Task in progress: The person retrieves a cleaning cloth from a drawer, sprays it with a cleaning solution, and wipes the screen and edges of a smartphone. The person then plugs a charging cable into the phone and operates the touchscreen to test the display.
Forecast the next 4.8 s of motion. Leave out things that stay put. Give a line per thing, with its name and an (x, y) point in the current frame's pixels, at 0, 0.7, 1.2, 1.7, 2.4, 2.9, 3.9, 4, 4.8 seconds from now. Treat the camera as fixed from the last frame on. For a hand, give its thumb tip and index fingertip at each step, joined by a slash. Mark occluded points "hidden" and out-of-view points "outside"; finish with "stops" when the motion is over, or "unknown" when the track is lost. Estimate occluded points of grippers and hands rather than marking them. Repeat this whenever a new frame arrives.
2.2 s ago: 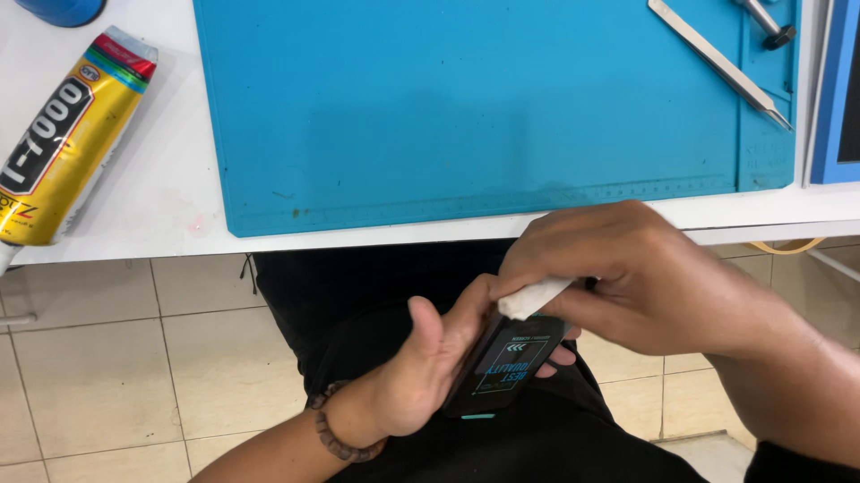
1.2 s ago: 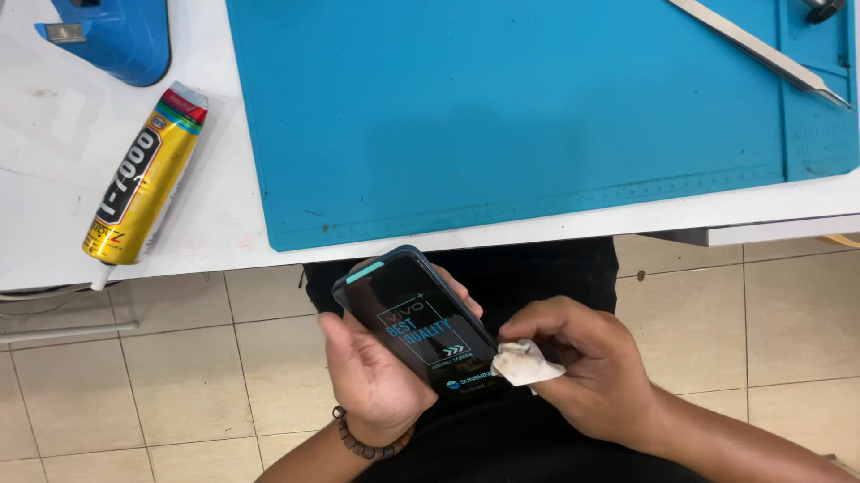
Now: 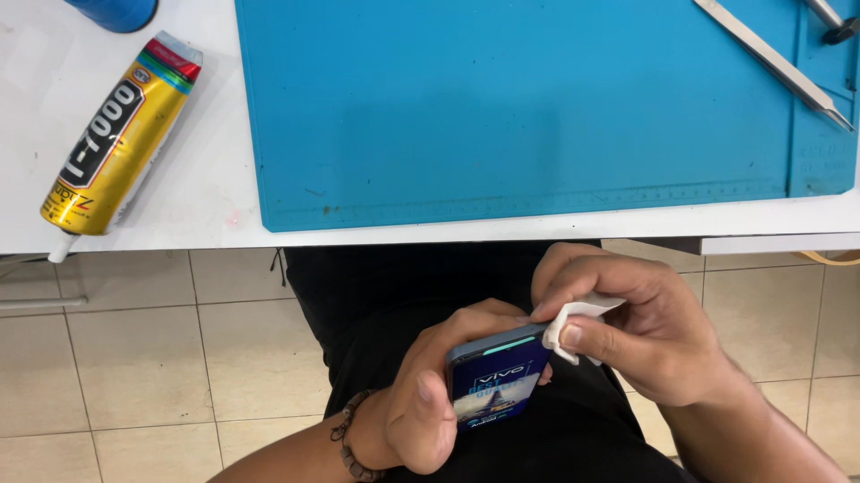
black Vivo smartphone: (497, 376) (502, 393) (474, 388) (474, 390) (412, 95) outside outside outside outside
stained white cleaning cloth: (575, 326) (520, 336) (515, 331) (495, 358) (719, 2) stops
small SIM card tray: hidden hidden hidden hidden outside outside outside (584, 2) (491, 49)
clear printed screen film: (497, 381) (502, 398) (474, 393) (472, 394) (412, 91) outside outside outside outside
left hand: (428, 383)/(529, 339) (473, 376)/(557, 333) (444, 344)/(553, 355) (405, 368)/(553, 369) (232, 116)/(390, 14) outside outside outside outside
right hand: (561, 335)/(542, 324) (502, 358)/(505, 374) (493, 352)/(511, 375) (509, 350)/(519, 365) (789, 46)/outside outside (626, 48)/(627, 37) (572, 71)/(582, 59) (482, 99)/(493, 98)

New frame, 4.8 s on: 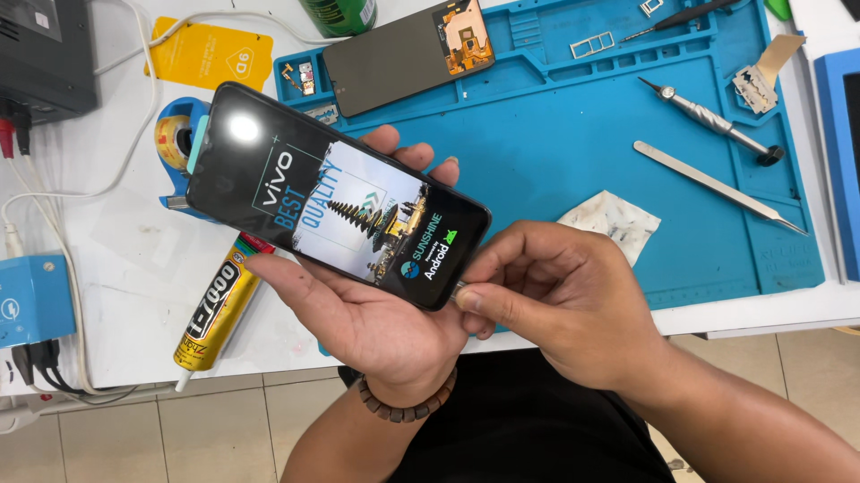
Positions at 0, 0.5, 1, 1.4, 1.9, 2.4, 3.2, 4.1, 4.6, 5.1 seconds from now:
black Vivo smartphone: (336, 196) (359, 202) (344, 210) (358, 244) (402, 285) (376, 264) (316, 258) (378, 252) (453, 120) (472, 124)
clear printed screen film: (332, 196) (355, 200) (340, 208) (358, 244) (398, 283) (370, 292) (434, 358) (378, 252) (453, 116) (472, 122)
left hand: (255, 273)/(332, 148) (270, 267)/(349, 150) (263, 275)/(371, 176) (259, 325)/(373, 205) (298, 330)/(417, 237) (273, 314)/(369, 220) (215, 335)/(323, 215) (273, 323)/(384, 205) (344, 124)/(432, 63) (336, 114)/(380, 18)
right hand: (463, 302)/(472, 295) (472, 320)/(476, 300) (455, 313)/(475, 288) (504, 302)/(499, 201) (409, 209)/(392, 191) (394, 277)/(393, 272) (504, 394)/(488, 390) (478, 247)/(451, 156) (560, 90)/(445, 106) (543, 103)/(442, 127)

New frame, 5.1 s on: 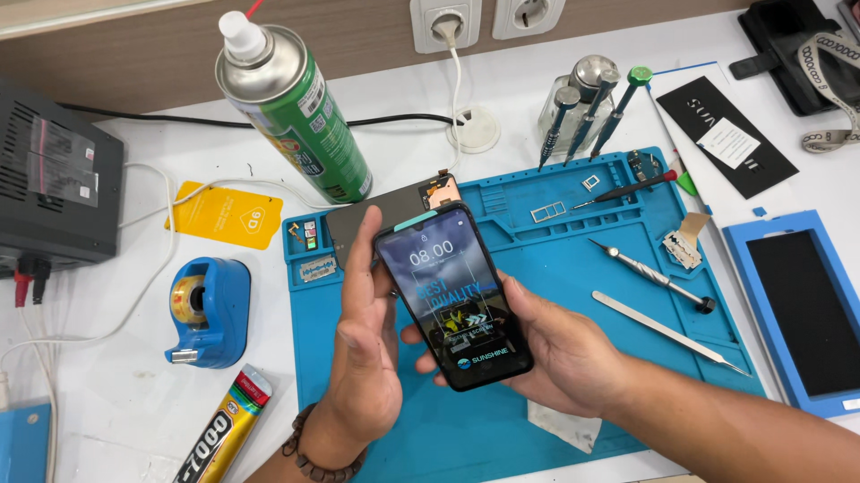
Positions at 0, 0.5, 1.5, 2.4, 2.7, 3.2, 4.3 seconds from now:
black Vivo smartphone: (453, 297) (459, 314) (461, 321) (464, 325) (466, 334) (466, 338) (469, 319)
clear printed screen film: (453, 295) (459, 314) (461, 321) (464, 325) (469, 340) (470, 344) (469, 317)
left hand: (346, 341)/(378, 218) (354, 387)/(392, 237) (343, 416)/(396, 251) (334, 431)/(401, 259) (328, 442)/(404, 282) (321, 440)/(410, 288) (341, 385)/(403, 249)
right hand: (509, 286)/(427, 293) (514, 307)/(429, 318) (517, 310)/(430, 329) (519, 313)/(433, 330) (522, 322)/(436, 335) (523, 323)/(437, 342) (519, 302)/(435, 330)

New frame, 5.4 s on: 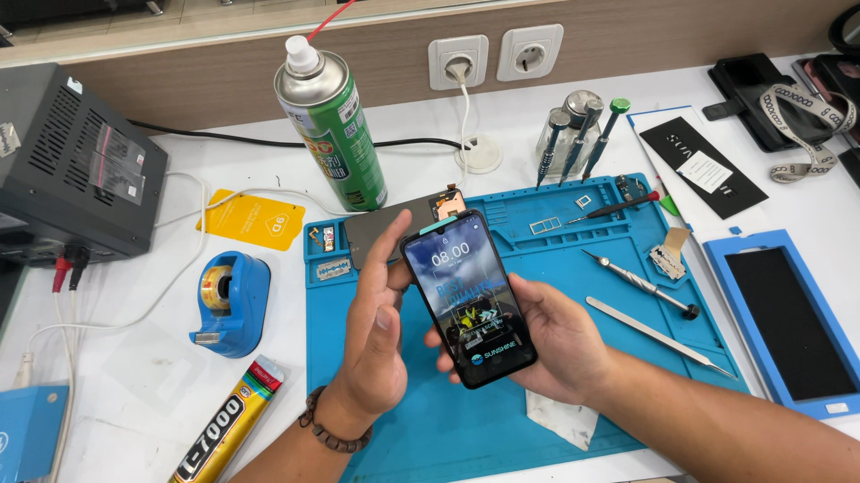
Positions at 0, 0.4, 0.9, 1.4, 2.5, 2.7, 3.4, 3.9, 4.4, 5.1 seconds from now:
black Vivo smartphone: (469, 299) (470, 298) (470, 300) (470, 299) (470, 300) (470, 298) (475, 315) (521, 429) outside outside
clear printed screen film: (469, 298) (470, 297) (470, 299) (470, 297) (470, 298) (470, 296) (475, 314) (528, 427) outside outside
left hand: (385, 318)/(408, 224) (382, 310)/(413, 226) (404, 289)/(414, 227) (406, 285)/(414, 227) (405, 287)/(413, 229) (407, 288)/(412, 228) (440, 329)/(443, 225) outside/(486, 302) outside/(676, 442) outside/(581, 381)
right hand: (510, 282)/(437, 310) (511, 281)/(438, 307) (512, 280)/(439, 308) (511, 280)/(437, 305) (512, 281)/(438, 306) (512, 281)/(438, 306) (507, 284)/(435, 325) (603, 372)/(542, 384) outside outside/(619, 456)

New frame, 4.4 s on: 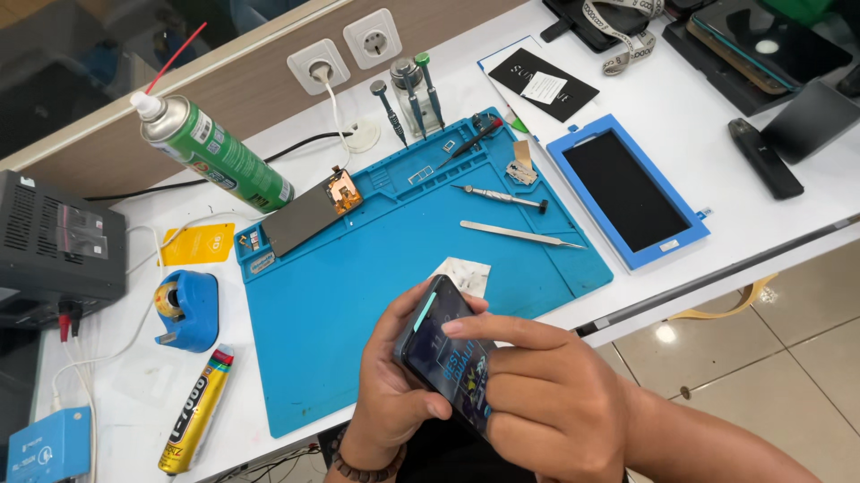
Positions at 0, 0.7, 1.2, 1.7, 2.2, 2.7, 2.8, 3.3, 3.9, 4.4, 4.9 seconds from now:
black Vivo smartphone: (447, 356) (394, 338) (394, 335) (386, 327) (377, 330) (372, 341) (371, 343) (374, 344) (376, 336) (360, 337) (348, 331)
clear printed screen film: (450, 358) (397, 341) (394, 335) (386, 326) (377, 328) (372, 341) (371, 343) (374, 343) (376, 335) (360, 336) (348, 331)
left hand: (438, 412)/(432, 287) (358, 385)/(382, 270) (333, 349)/(362, 270) (399, 383)/(322, 279) (380, 356)/(324, 282) (320, 347)/(319, 297) (320, 356)/(316, 300) (320, 366)/(314, 302) (374, 387)/(307, 296) (340, 396)/(295, 301) (323, 402)/(275, 311)
right hand: (517, 467)/(530, 446) (467, 379)/(443, 321) (449, 356)/(407, 321) (443, 351)/(405, 318) (429, 358)/(397, 320) (427, 362)/(394, 314) (427, 364)/(394, 319) (419, 403)/(396, 324) (412, 399)/(401, 321) (400, 388)/(392, 316) (386, 400)/(391, 305)

